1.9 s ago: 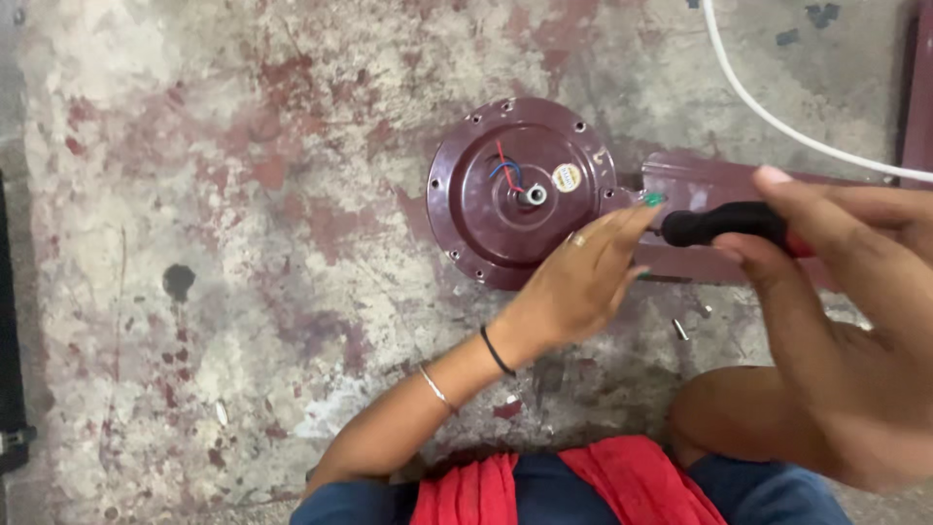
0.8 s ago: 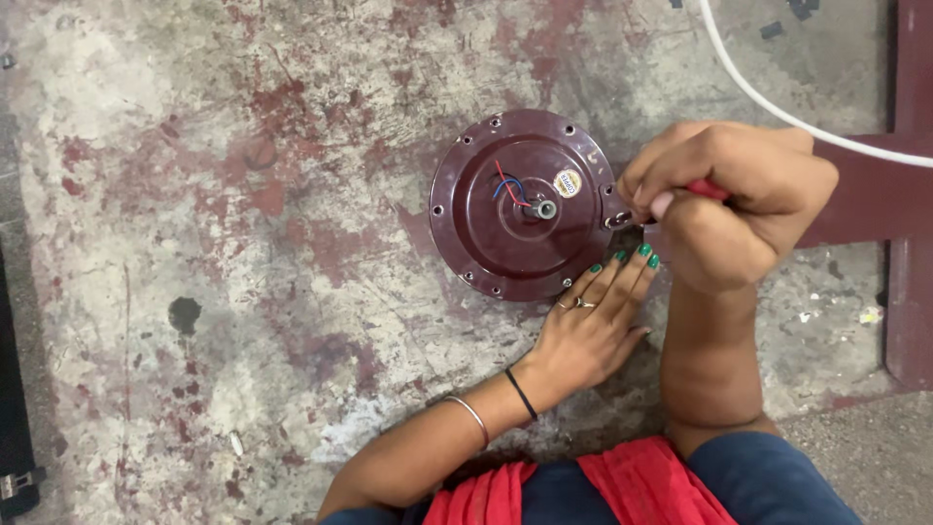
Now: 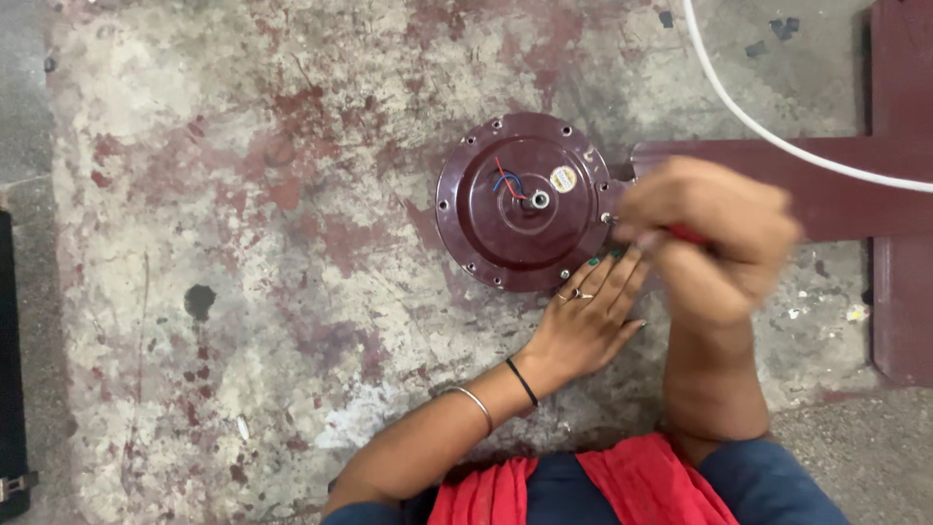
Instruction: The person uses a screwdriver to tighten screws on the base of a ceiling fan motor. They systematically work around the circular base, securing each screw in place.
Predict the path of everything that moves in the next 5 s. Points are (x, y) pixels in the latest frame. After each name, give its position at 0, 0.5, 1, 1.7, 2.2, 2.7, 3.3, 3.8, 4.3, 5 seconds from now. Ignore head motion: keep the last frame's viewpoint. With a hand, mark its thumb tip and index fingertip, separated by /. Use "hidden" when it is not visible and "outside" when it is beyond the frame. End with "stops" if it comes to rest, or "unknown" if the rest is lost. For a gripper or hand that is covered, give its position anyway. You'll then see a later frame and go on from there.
black and red screwdriver: (674, 230) (629, 283) (593, 279) (589, 296) (795, 407) (769, 405) (758, 401) (753, 402) (752, 405) (758, 420)
left hand: (638, 324)/(637, 266) (635, 329)/(629, 286) (640, 333)/(629, 303) (626, 334)/(629, 309) (550, 310)/(559, 272) (575, 287)/(547, 280) (550, 304)/(556, 276) (566, 287)/(546, 275) (558, 312)/(562, 272) (577, 294)/(549, 273)
right hand: (682, 237)/(660, 227) (743, 340)/(714, 324) (703, 336)/(667, 323) (697, 379)/(674, 367) (924, 509)/(910, 496) (925, 516)/(901, 511) (914, 512)/(887, 516) (892, 505)/(868, 516) (881, 509)/outside (819, 495)/(798, 500)

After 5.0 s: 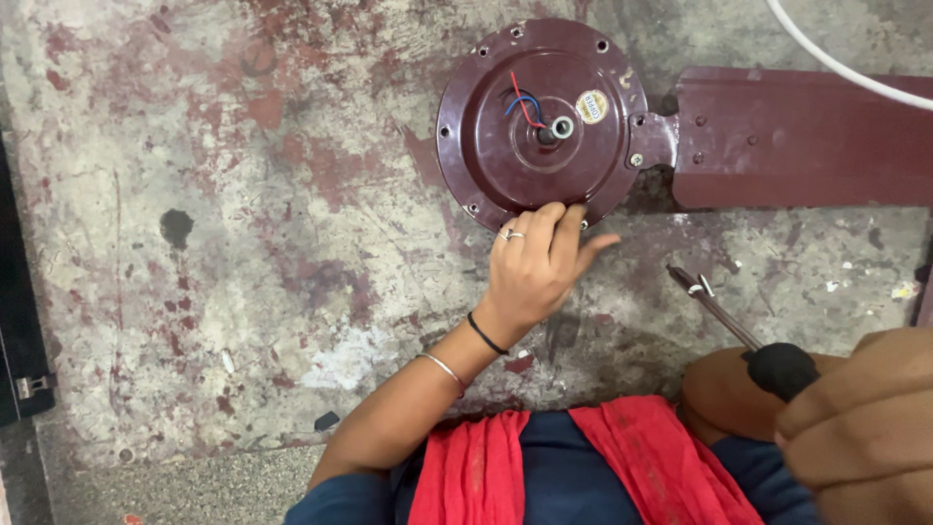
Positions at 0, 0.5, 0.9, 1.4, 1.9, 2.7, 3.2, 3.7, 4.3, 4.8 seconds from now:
black and red screwdriver: (777, 369) (775, 375) (776, 377) (775, 374) (775, 371) (801, 381) (769, 361) (609, 302) (683, 307) (655, 303)
small silver screw: (585, 223) (583, 224) (587, 225) hidden hidden hidden (498, 231) (498, 243) stops
left hand: (604, 234)/(575, 208) (606, 240)/(574, 217) (601, 235)/(574, 223) (597, 232)/(587, 211) (564, 259)/(575, 237) (499, 241)/(502, 230) (502, 239)/(490, 194) (500, 244)/(507, 218) (489, 249)/(503, 232) (501, 245)/(503, 225)
right hand: (827, 446)/(803, 448) (812, 428)/(796, 433) (815, 438)/(796, 449) (831, 437)/(803, 454) (847, 437)/(810, 446) (852, 444)/(843, 452) (848, 434)/(842, 444) (683, 453)/(737, 442) (745, 401)/(769, 406) (737, 395)/(752, 396)

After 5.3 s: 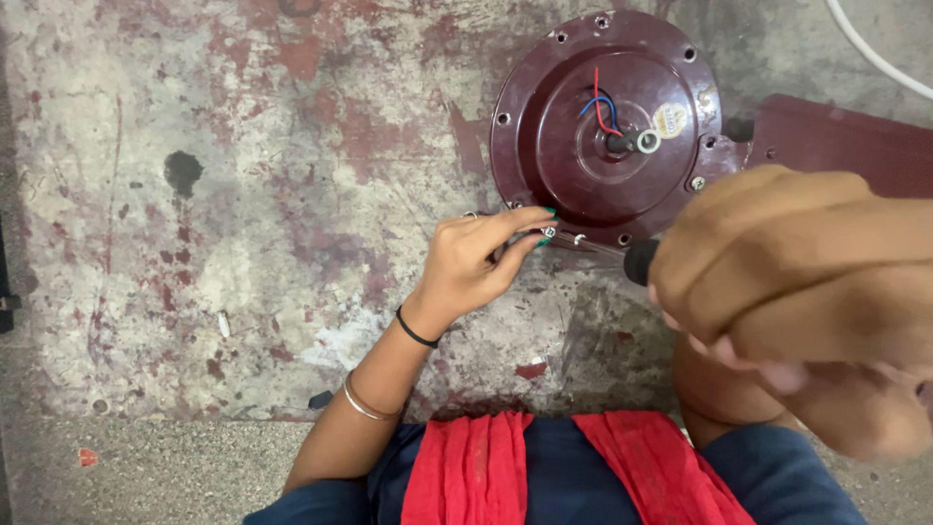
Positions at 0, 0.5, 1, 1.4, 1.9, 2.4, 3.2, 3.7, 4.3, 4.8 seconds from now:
black and red screwdriver: (643, 262) (632, 266) (627, 272) (617, 267) (571, 272) (577, 292) (596, 282) (625, 268) stops
right hand: (735, 369)/(740, 367) (770, 402)/(731, 386) (761, 400)/(729, 389) (735, 395)/(722, 381) (634, 456)/(547, 392) (604, 414)/(620, 329) (596, 373)/(582, 265) (655, 364)/(689, 318) (676, 376)/(701, 345) (676, 386)/(685, 342)

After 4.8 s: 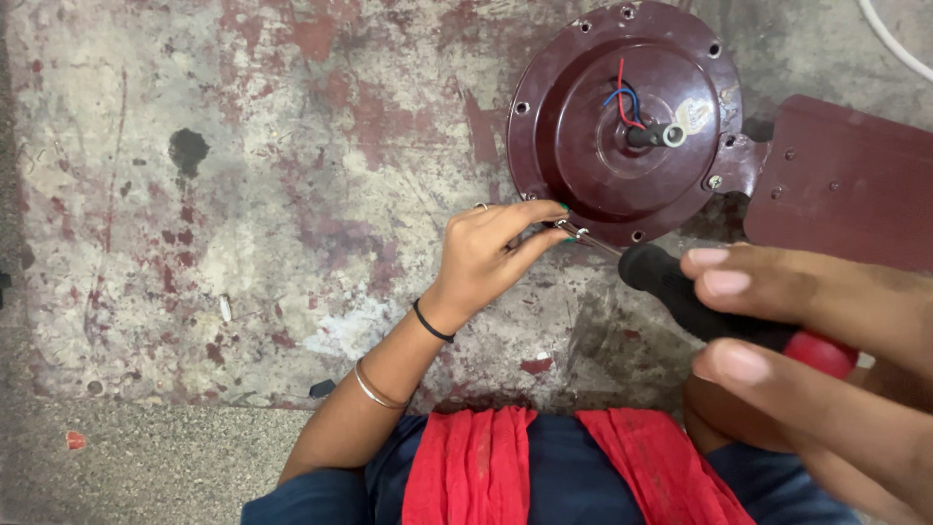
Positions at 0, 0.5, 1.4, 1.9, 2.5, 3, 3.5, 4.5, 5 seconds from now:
black and red screwdriver: (653, 271) (634, 268) (762, 234) (759, 243) (754, 240) (752, 241) (676, 237) (654, 213) (625, 258)
left hand: (563, 235)/(557, 211) (557, 231)/(558, 209) (552, 240)/(551, 226) (542, 241)/(568, 232) (552, 231)/(564, 216) (569, 242)/(567, 210) (557, 229)/(558, 198) stops
right hand: (700, 392)/(723, 350) (651, 383)/(666, 230) (833, 331)/(855, 196) (810, 337)/(854, 205) (801, 333)/(848, 187) (784, 339)/(834, 191) (710, 297)/(810, 172) (699, 260)/(778, 142) (638, 324)/(626, 236)

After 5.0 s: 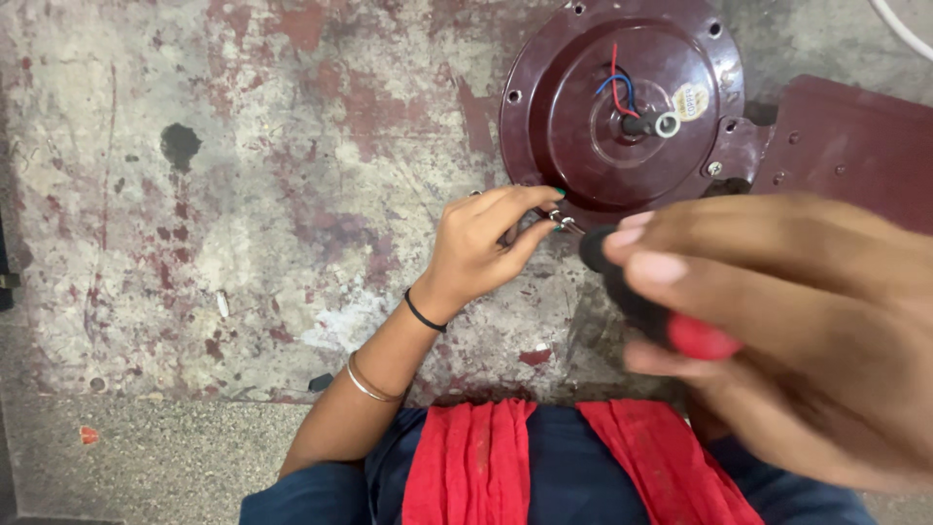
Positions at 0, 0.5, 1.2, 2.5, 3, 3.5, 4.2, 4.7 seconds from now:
black and red screwdriver: (609, 257) (627, 265) (640, 290) (520, 311) (553, 350) (566, 347) (573, 326) (607, 299)
left hand: (551, 224)/(553, 193) (565, 235)/(558, 197) (609, 319)/(621, 267) (508, 314)/(501, 251) (502, 353)/(484, 296) (513, 331)/(499, 303) (529, 325)/(510, 290) (577, 329)/(558, 266)
right hand: (626, 324)/(606, 235) (614, 336)/(734, 263) (586, 371)/(728, 254) (574, 289)/(581, 240) (562, 286)/(572, 237) (551, 281)/(566, 232) (572, 284)/(593, 237) (687, 303)/(773, 208)

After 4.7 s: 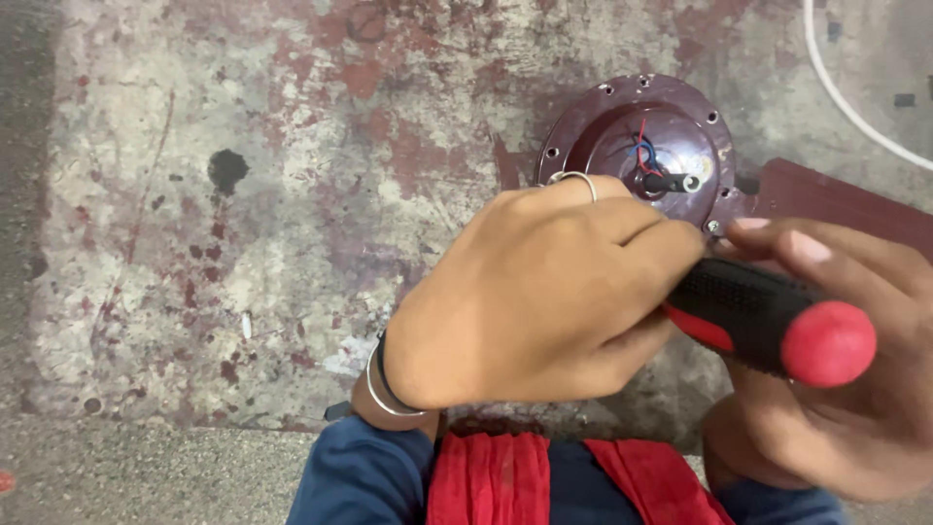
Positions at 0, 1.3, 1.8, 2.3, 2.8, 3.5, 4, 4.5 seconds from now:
black and red screwdriver: (700, 296) (691, 271) (689, 274) (690, 279) (685, 283) (680, 285) (693, 310) (698, 312)
left hand: (664, 323)/(666, 269) (658, 293)/(648, 250) (640, 288)/(642, 249) (638, 284)/(647, 249) (631, 286)/(647, 249) (630, 289)/(642, 253) (622, 310)/(666, 268) (644, 305)/(690, 249)
right hand: (718, 324)/(802, 248) (707, 324)/(757, 222) (703, 320)/(760, 221) (701, 324)/(755, 228) (686, 321)/(754, 235) (678, 324)/(742, 235) (679, 347)/(756, 275) (676, 367)/(771, 291)

